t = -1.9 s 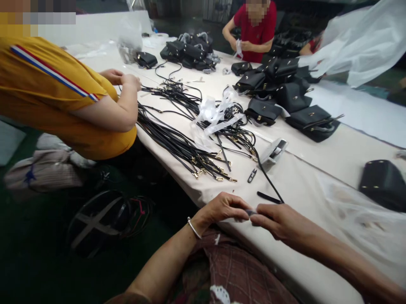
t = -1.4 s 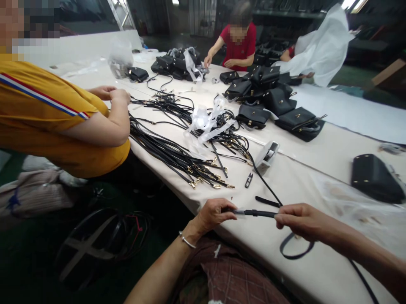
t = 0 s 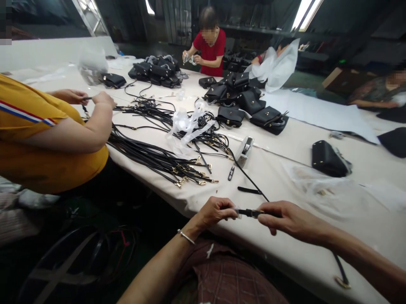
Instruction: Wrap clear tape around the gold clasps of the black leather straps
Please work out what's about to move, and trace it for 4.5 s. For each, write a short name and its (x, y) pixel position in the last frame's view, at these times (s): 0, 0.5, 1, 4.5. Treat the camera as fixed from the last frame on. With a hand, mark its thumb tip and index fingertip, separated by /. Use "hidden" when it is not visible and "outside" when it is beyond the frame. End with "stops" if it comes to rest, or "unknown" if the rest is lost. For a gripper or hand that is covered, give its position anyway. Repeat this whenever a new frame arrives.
black leather strap with gold clasps: (254, 214) (280, 231) (337, 256) hidden
translucent plastic sleeve: (239, 213) (261, 223) (331, 255) hidden
left hand: (237, 215)/(236, 216) (265, 230)/(261, 228) (345, 268)/(332, 257) unknown
right hand: (257, 215)/(267, 228) (287, 232)/(293, 245) (345, 258)/(344, 265) unknown

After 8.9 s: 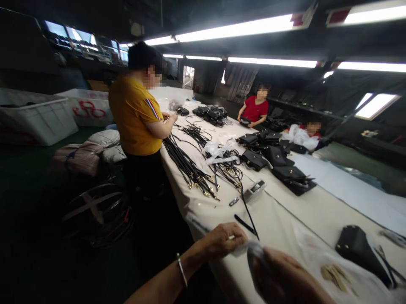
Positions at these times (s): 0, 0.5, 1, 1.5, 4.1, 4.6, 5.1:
black leather strap with gold clasps: (254, 253) (273, 216) (265, 242) (255, 270) hidden (233, 230) (237, 234)
translucent plastic sleeve: (251, 251) (273, 216) (265, 242) (255, 270) hidden (233, 230) (237, 234)
left hand: (248, 240)/(250, 248) (262, 242)/(271, 252) (243, 265)/(247, 250) (249, 262)/(246, 266) unknown
right hand: (267, 241)/(255, 270) (271, 217)/(264, 206) (255, 267)/(263, 263) (260, 266)/(266, 302) unknown

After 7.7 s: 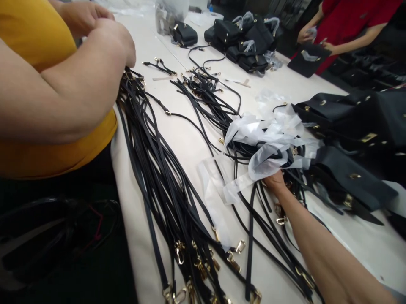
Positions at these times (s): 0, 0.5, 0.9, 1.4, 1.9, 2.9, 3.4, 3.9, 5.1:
small tan paper strip: hidden (286, 227) outside outside hidden hidden hidden hidden hidden
right hand: (257, 164)/(260, 165) (273, 245)/(276, 247) outside unknown

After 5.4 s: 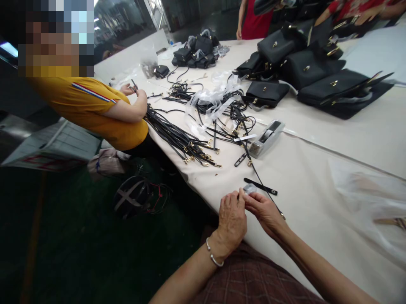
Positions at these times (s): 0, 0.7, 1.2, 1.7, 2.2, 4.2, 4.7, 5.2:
black leather strap with gold clasps: (249, 191) (234, 191) (225, 169) (219, 152) (218, 144) (222, 147) hidden hidden
translucent plastic sleeve: (249, 191) (234, 192) (225, 170) (219, 152) (217, 144) (222, 147) hidden hidden
left hand: (239, 207)/(242, 189) (233, 196)/(231, 196) (227, 176)/(224, 177) (219, 153)/(219, 154) (214, 142)/(216, 145) (216, 150)/(219, 149) (196, 54)/(193, 40) (191, 126)/(190, 120)
right hand: (245, 196)/(245, 198) (231, 195)/(231, 195) (226, 172)/(225, 176) (258, 141)/(260, 146) (253, 150)/(256, 156) unknown

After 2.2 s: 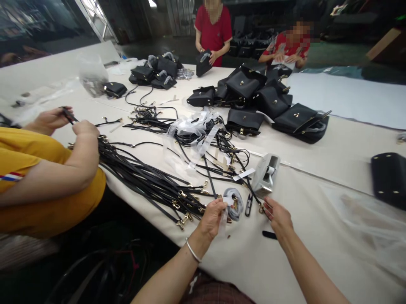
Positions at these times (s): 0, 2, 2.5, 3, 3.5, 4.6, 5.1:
black leather strap with gold clasps: (233, 203) (225, 192) hidden hidden hidden hidden hidden
translucent plastic sleeve: (232, 203) (225, 192) hidden hidden hidden hidden hidden
translucent plastic sleeve: (192, 157) (192, 157) (192, 157) (192, 157) (194, 163) (154, 200) (161, 225)
left hand: (229, 205)/(228, 203) (222, 201)/(219, 193) (183, 89)/(178, 73) (176, 167)/(174, 158) (196, 179)/(196, 179) (135, 275)/(140, 270) outside

